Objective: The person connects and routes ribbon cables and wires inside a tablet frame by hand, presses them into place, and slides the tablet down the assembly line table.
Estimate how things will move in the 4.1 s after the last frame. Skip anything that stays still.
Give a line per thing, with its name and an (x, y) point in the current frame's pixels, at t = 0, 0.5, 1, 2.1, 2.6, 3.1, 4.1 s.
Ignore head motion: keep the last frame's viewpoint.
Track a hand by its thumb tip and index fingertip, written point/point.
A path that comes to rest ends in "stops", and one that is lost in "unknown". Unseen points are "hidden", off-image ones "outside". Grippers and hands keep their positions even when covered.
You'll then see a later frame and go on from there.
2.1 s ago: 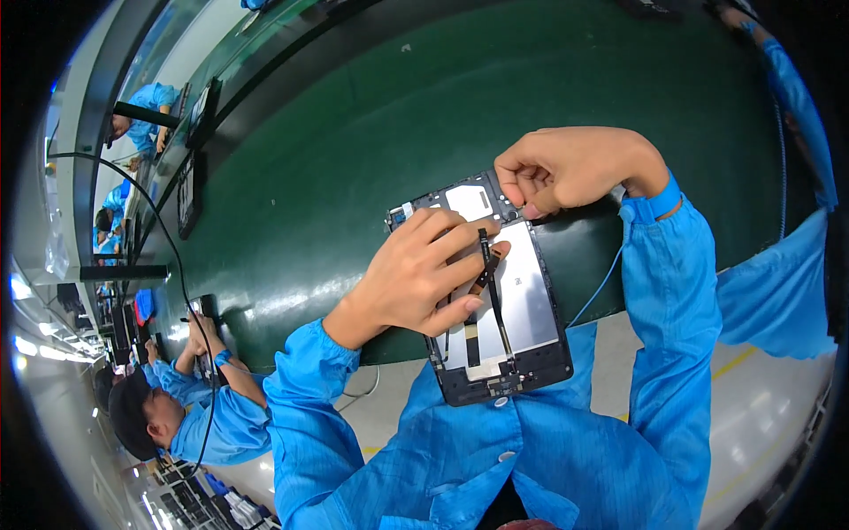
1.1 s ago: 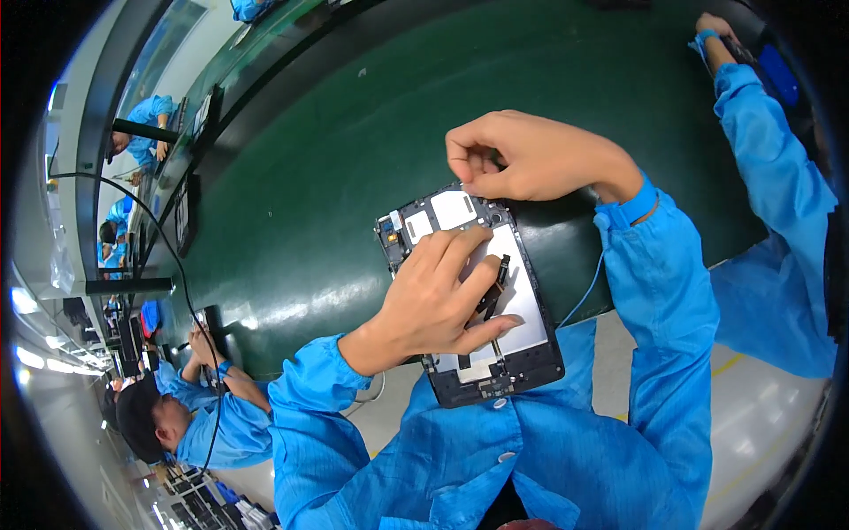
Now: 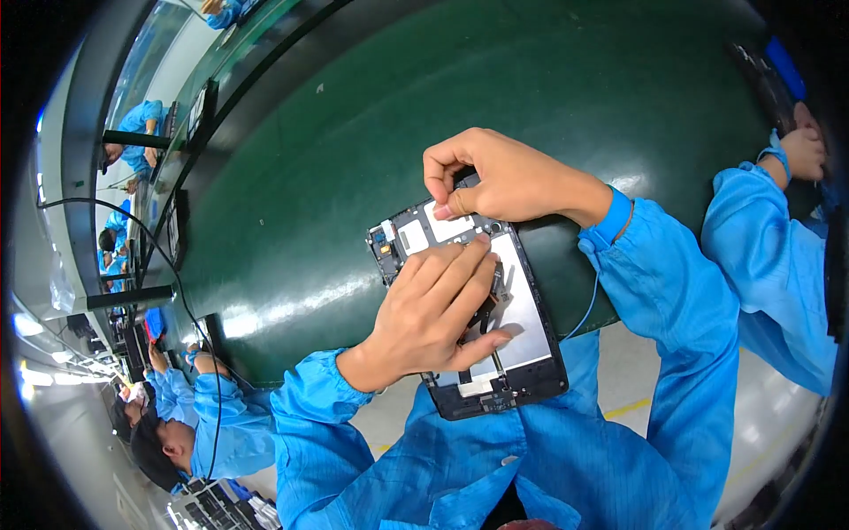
left hand: (505, 333)/(488, 263) (506, 335)/(488, 263) (506, 336)/(487, 272) (497, 319)/(476, 272) (502, 323)/(471, 281) (503, 330)/(477, 281) (510, 341)/(478, 277)
right hand: (441, 220)/(453, 203) (442, 225)/(452, 207) (442, 225)/(450, 209) (493, 234)/(407, 194) (500, 232)/(410, 190) (481, 227)/(442, 214) (463, 216)/(434, 207)

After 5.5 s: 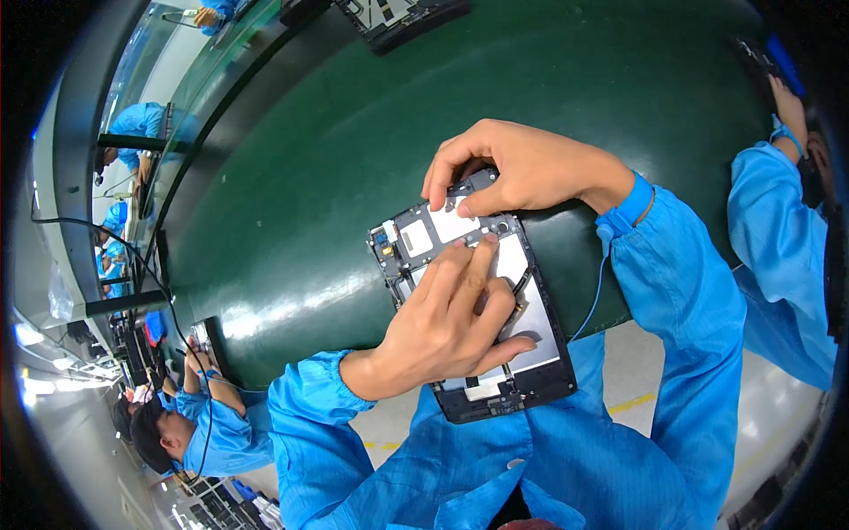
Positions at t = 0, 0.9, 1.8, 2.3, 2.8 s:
left hand: (521, 343)/(487, 283) (399, 314)/(424, 230) (385, 255)/(381, 196) (388, 256)/(386, 192) (388, 247)/(387, 197)
right hand: (468, 218)/(441, 211) (451, 191)/(425, 179) (466, 174)/(449, 158) (469, 173)/(451, 157) (464, 169)/(445, 152)

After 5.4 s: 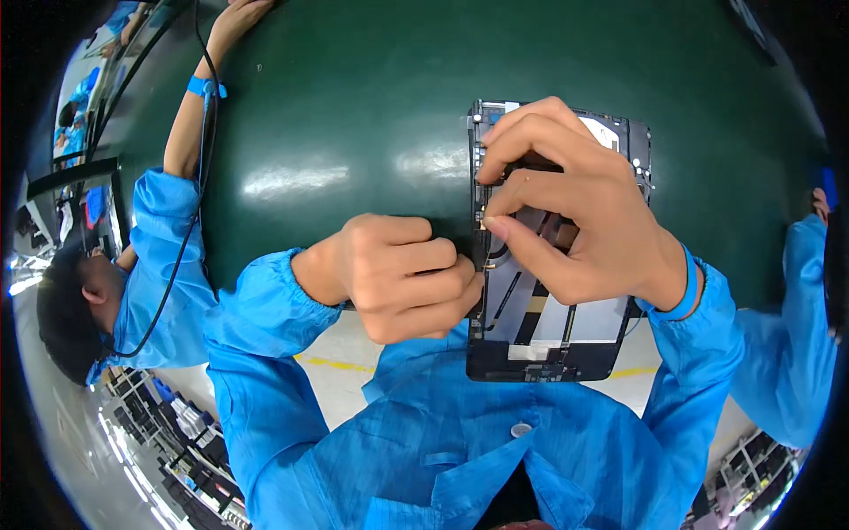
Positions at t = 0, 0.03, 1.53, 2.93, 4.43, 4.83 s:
left hand: (449, 291)/(463, 274) (448, 289)/(464, 273) (441, 269)/(455, 261) (448, 233)/(464, 210) (442, 225)/(471, 194) (429, 209)/(474, 177)
right hand: (506, 233)/(507, 224) (506, 230)/(507, 221) (489, 213)/(502, 201) (491, 186)/(490, 171) (503, 158)/(500, 147) (510, 154)/(509, 144)

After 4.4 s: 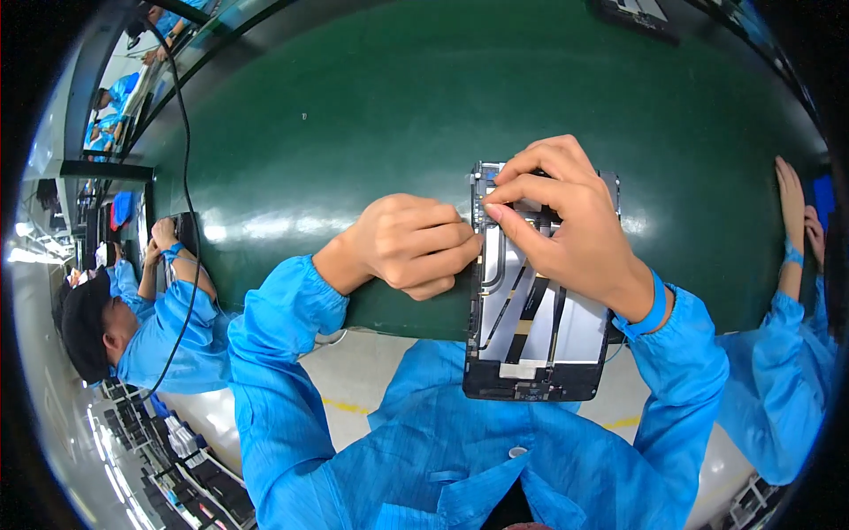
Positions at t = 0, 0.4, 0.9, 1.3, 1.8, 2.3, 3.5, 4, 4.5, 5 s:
open tablet frame with ribbon cables: (541, 282) (510, 292) (496, 277) (498, 280) (543, 228) (512, 155) (298, 10) (292, 7) (249, 43) (249, 43)
open tablet frame with ribbon cables: (635, 13) (635, 13) (635, 13) (635, 13) (635, 13) (635, 13) (635, 13) outside (420, 2) (427, 65)
left hand: (451, 264)/(475, 239) (442, 251)/(478, 225) (443, 256)/(481, 223) (470, 281)/(491, 263) (514, 352)/(560, 342) (521, 269)/(546, 242) (333, 53)/(327, 47) (351, 52)/(353, 46) (403, 72)/(397, 50) (485, 125)/(477, 111)
right hand: (501, 210)/(499, 201) (507, 207)/(506, 199) (512, 207)/(508, 199) (532, 187)/(513, 137) (622, 88)/(618, 67) (596, 54)/(594, 40) (530, 33)/(550, 8) (534, 35)/outside (522, 130)/(523, 55) (602, 94)/(600, 69)

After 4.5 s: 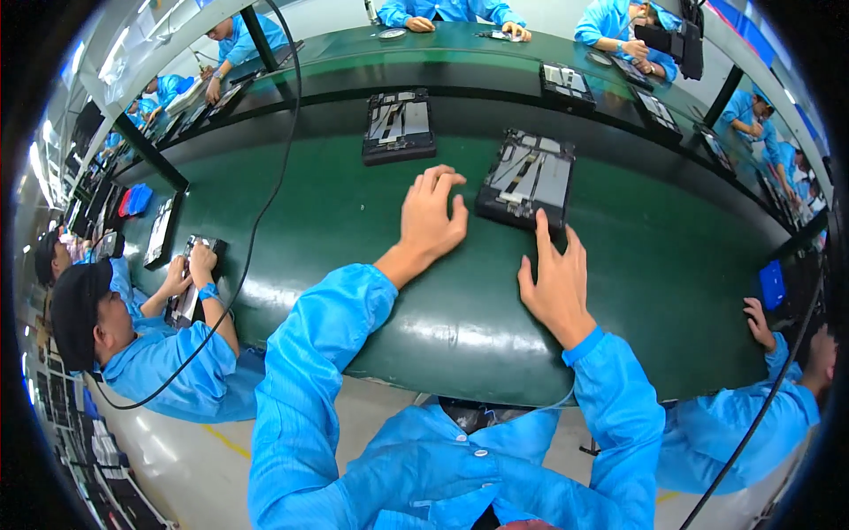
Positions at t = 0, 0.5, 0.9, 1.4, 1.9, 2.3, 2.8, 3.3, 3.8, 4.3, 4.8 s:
open tablet frame with ribbon cables: (528, 180) (524, 226) (561, 274) (556, 333) (543, 322) (536, 322) (537, 325) (538, 324) (544, 327) (544, 334) (537, 342)
left hand: (456, 200)/(458, 182) (509, 254)/(505, 243) (532, 332)/(528, 315) (493, 291)/(513, 254) (491, 317)/(528, 252) unknown
right hand: (531, 261)/(545, 209) (589, 239)/(591, 222) (582, 225)/(594, 197) (565, 251)/(564, 236) (555, 280)/(549, 273) (553, 281)/(555, 276) (546, 280)/(549, 278) (545, 281)/(546, 278) (550, 295)/(554, 290) (547, 329)/(551, 321) (550, 333)/(554, 324)

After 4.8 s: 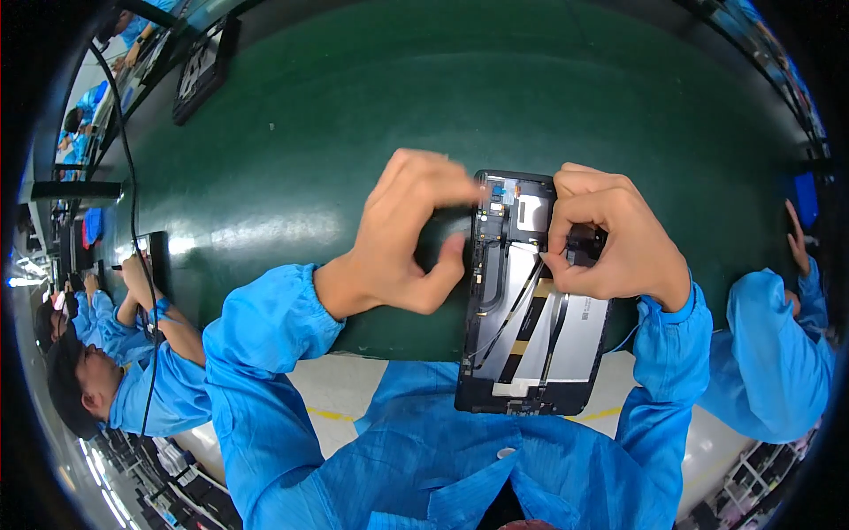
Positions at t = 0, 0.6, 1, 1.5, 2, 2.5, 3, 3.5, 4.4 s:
left hand: (450, 245)/(487, 182) (452, 273)/(478, 249) (475, 291)/(480, 247) (465, 278)/(485, 248) (512, 311)/(548, 278) (516, 329)/(519, 308) (537, 326)/(536, 298) (537, 341)/(539, 297) (546, 345)/(554, 300)
right hand: (559, 264)/(565, 250) (557, 278)/(564, 264) (560, 279)/(571, 274) (598, 257)/(605, 251) (616, 247)/(615, 241) (616, 253)/(619, 245) (613, 253)/(616, 248) (616, 256)/(617, 249) (612, 246)/(614, 240)

